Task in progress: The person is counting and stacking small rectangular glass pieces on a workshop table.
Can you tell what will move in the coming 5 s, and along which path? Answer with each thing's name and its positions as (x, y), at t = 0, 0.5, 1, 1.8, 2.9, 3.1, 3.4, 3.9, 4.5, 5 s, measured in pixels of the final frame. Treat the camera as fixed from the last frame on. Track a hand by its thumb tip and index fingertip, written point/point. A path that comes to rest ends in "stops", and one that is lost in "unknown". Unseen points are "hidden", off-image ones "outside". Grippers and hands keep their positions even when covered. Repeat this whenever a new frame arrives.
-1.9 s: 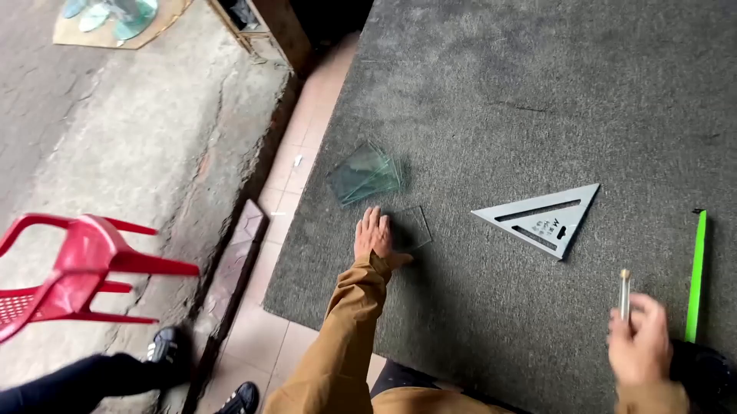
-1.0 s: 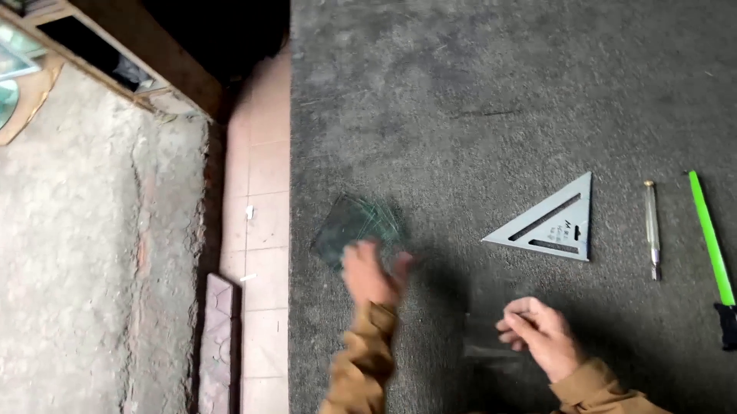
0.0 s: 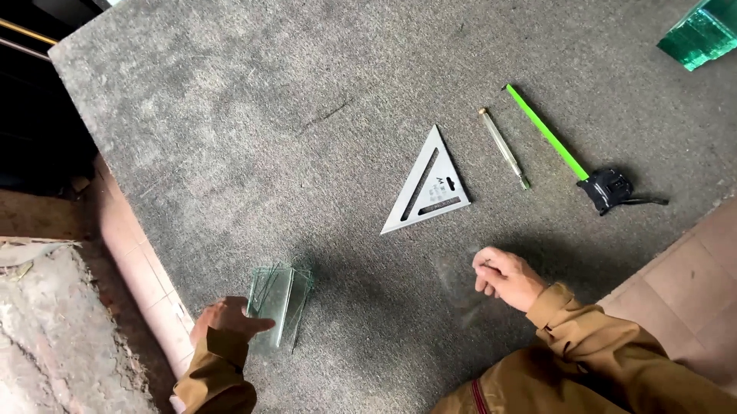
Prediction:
silver triangle square: (430, 187) (425, 186) (435, 130) stops
stack of small glass rectangles: (276, 306) (287, 315) (376, 345) (404, 383) (408, 347) (417, 339) (406, 342) (425, 331) (409, 323) (457, 249)
single clear glass rectangle: (470, 285) (478, 284) (478, 284) (466, 247) hidden hidden hidden hidden hidden hidden
left hand: (273, 322)/(252, 314) (298, 324)/(294, 317) (371, 348)/(359, 342) (418, 397)/(377, 337) (417, 356)/(388, 315) (430, 343)/(400, 303) (398, 353)/(393, 305) (431, 332)/(414, 295) (425, 328)/(416, 294) (403, 335)/(397, 293)
right hand: (482, 270)/(475, 273) (445, 233)/(436, 204) (446, 243)/(454, 205) (447, 272)/(466, 222) (477, 238)/(481, 221) (448, 323)/(445, 323) (481, 240)/(476, 243) (448, 308)/(452, 313) (455, 290)/(448, 269) (490, 248)/(492, 258)

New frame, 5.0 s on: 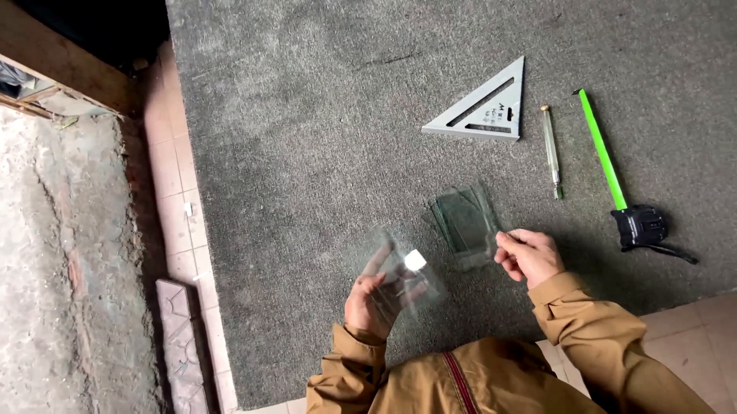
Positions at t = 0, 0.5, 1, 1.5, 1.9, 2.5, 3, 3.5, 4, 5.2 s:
stack of small glass rectangles: (463, 225) (463, 225) (463, 225) (463, 225) (463, 225) (469, 221) (453, 206) (419, 230) (442, 219) hidden
left hand: (385, 275)/(393, 242) (396, 272)/(415, 248) (419, 269)/(424, 251) (419, 267)/(422, 267) (388, 251)/(396, 265) (455, 222)/(423, 215) (432, 202)/(418, 224) (406, 255)/(354, 222) (432, 224)/(415, 205) unknown
right hand: (498, 237)/(496, 247) (482, 237)/(479, 242) (444, 261)/(442, 265) (477, 221)/(492, 206) (495, 220)/(491, 224) (523, 231)/(541, 220) (454, 232)/(478, 217) (449, 230)/(440, 217) (481, 236)/(513, 186) unknown

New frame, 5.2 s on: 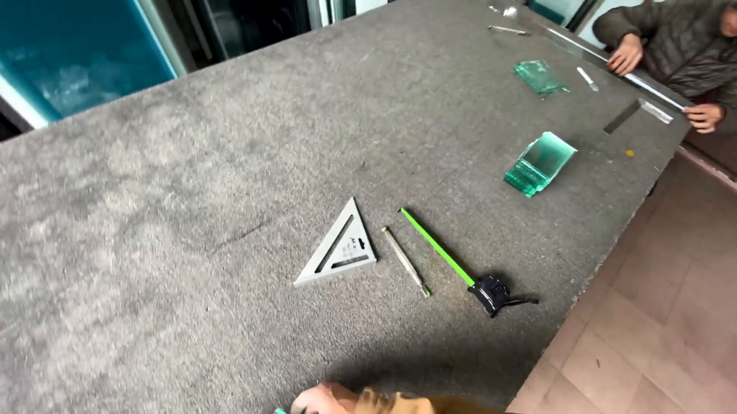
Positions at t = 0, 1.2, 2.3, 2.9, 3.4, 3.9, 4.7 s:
stack of small glass rectangles: hidden (520, 173) (443, 351) outside outside outside outside

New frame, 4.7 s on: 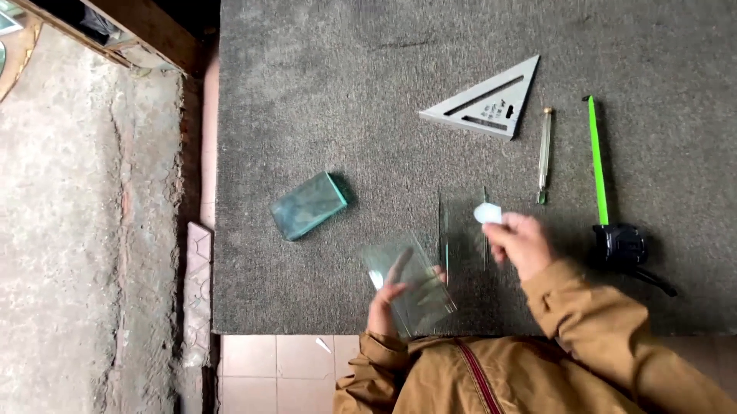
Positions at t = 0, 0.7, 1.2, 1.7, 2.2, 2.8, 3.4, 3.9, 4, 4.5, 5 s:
stack of small glass rectangles: (407, 284) (415, 277) (426, 273) (471, 225) (471, 225) (471, 225) (472, 222) (471, 212) (467, 208) (453, 214) (423, 197)
left hand: (411, 285)/(411, 248) (414, 278)/(413, 244) (433, 273)/(434, 241) (414, 271)/(422, 245) (400, 273)/(416, 248) (402, 256)/(411, 264) (462, 228)/(437, 217) (464, 207)/(430, 218) (460, 207)/(432, 216) (452, 228)/(391, 192) (446, 210)/(407, 190)
right hand: (486, 230)/(483, 230) (488, 233)/(484, 236) (446, 255)/(446, 257) (491, 225)/(508, 212) (501, 207)/(503, 212) (497, 217)/(498, 222) (487, 226)/(505, 224) (465, 229)/(483, 220) (459, 224)/(474, 219) (445, 211)/(450, 213) (429, 236)/(439, 230)

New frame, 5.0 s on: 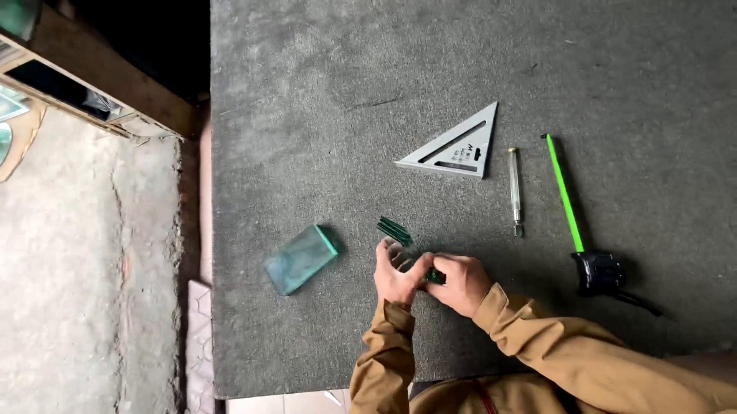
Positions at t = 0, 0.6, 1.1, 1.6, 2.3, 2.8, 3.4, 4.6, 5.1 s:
stack of small glass rectangles: (409, 247) (444, 266) (322, 239) hidden hidden hidden (313, 256) stops
single clear glass rectangle: hidden hidden hidden hidden outside outside (645, 218) hidden hidden
left hand: (433, 256)/(395, 239) (454, 288)/(410, 243) (311, 245)/(297, 208) unknown
right hand: (421, 282)/(431, 275) (457, 315)/(454, 278) (535, 341)/(531, 308) (644, 335)/(648, 313) outside outside (703, 238)/(685, 240) (589, 320)/(586, 302) (586, 282)/(601, 235)

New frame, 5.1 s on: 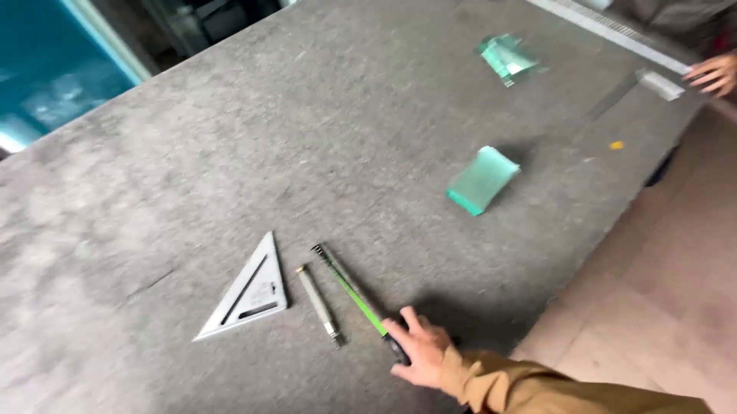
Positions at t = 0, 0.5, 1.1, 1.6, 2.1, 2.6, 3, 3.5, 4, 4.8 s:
black tape measure with green blade: (402, 342) (565, 157) (593, 141) (607, 128) (554, 181) stops
stack of small glass rectangles: hidden hidden (479, 181) (486, 178) (496, 158) (471, 296) (421, 375) (420, 394) (404, 405) (390, 409)
right hand: (393, 377)/(383, 326) (525, 181)/(539, 151) (552, 182)/(571, 156) (557, 186)/(576, 161) (561, 186)/(586, 156) (487, 274)/(468, 261) (436, 300)/(441, 304) (419, 339)/(417, 322) (423, 302)/(427, 303) (423, 305)/(435, 306)

